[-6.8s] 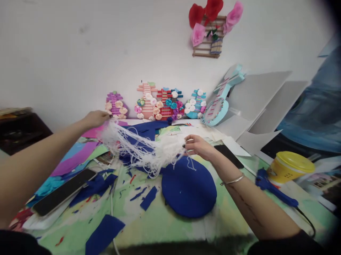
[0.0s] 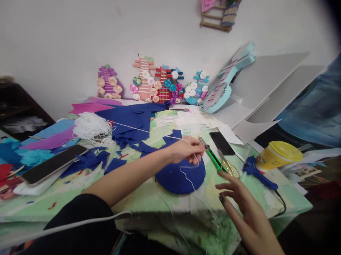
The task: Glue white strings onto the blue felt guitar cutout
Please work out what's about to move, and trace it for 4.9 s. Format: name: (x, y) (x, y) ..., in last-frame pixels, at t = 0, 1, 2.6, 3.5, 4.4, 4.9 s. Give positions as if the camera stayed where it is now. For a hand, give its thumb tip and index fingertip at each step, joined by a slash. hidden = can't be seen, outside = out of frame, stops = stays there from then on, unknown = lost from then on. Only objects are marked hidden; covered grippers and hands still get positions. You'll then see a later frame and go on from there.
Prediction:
length of white string: (189, 172) (151, 230) (174, 167) (184, 168) (183, 170) (184, 172)
left hand: (211, 148)/(201, 154) (154, 164)/(149, 161) (179, 152)/(174, 149) (179, 129)/(180, 129) (179, 128)/(178, 127) (178, 128)/(178, 127)
right hand: (218, 200)/(218, 177) outside (165, 177)/(160, 177) (190, 204)/(180, 213) (191, 223)/(188, 227) (194, 231)/(192, 235)

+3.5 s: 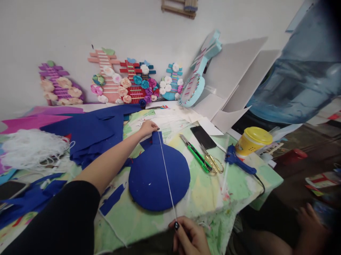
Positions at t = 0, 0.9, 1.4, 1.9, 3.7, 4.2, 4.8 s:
length of white string: (167, 176) (166, 177) (168, 180) (168, 182) (161, 91) (158, 80) (129, 105)
right hand: (175, 222)/(167, 232) (178, 245)/(177, 247) (184, 252)/(184, 254) (187, 253)/(186, 254) unknown

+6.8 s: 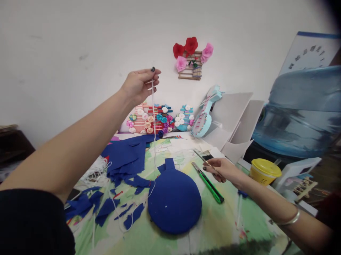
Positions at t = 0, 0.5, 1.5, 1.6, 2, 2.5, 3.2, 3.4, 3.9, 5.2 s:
length of white string: (154, 120) (155, 117) (156, 115) (155, 116) (148, 112) (146, 107) (153, 108) (153, 109) (156, 107) (159, 154)
gold-handled scissors: (209, 166) (173, 134) (165, 142) (166, 142) (163, 160) (172, 167) (170, 166) (171, 167) (166, 167) (179, 143)
left hand: (155, 70)/(158, 72) (159, 67)/(162, 68) (159, 68)/(157, 61) (156, 66)/(154, 57) (146, 52)/(147, 48) (151, 57)/(153, 54) (155, 61)/(157, 59) (156, 62)/(159, 58) (158, 62)/(161, 59) (167, 133)/(167, 134)
right hand: (204, 170)/(204, 169) (159, 134)/(169, 133) (152, 139)/(160, 139) (153, 146)/(159, 145) (152, 165)/(157, 164) (164, 171)/(172, 173) (168, 175)/(173, 171) (169, 175)/(174, 171) (161, 177)/(170, 173) (176, 138)/(171, 154)

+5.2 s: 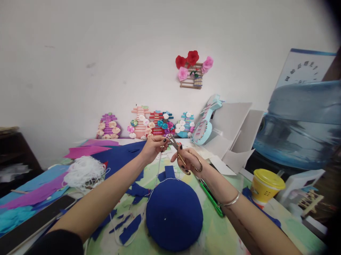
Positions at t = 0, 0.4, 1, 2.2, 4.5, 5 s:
length of white string: (160, 161) (160, 162) (158, 164) (190, 168) hidden hidden
gold-handled scissors: (181, 152) (180, 153) (177, 152) (231, 195) (237, 220) (237, 220)
left hand: (169, 141)/(169, 141) (169, 142)/(170, 143) (170, 146)/(170, 146) (202, 105)/(206, 105) (143, 198)/(148, 186) (147, 200)/(147, 193)
right hand: (178, 146)/(172, 162) (176, 144)/(170, 160) (172, 142)/(168, 159) (233, 197)/(231, 196) unknown

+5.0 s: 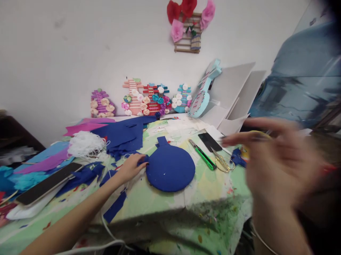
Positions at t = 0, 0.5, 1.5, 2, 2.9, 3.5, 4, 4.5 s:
blue felt guitar cutout: (170, 167) (170, 143) (196, 124) (202, 127) (178, 178) (178, 179) (177, 179) (175, 177)
left hand: (147, 162)/(147, 157) (152, 149)/(148, 140) (173, 179)/(177, 164) (173, 154)/(173, 143) (166, 151)/(166, 148) (168, 152)/(166, 151) (164, 147)/(163, 145) unknown

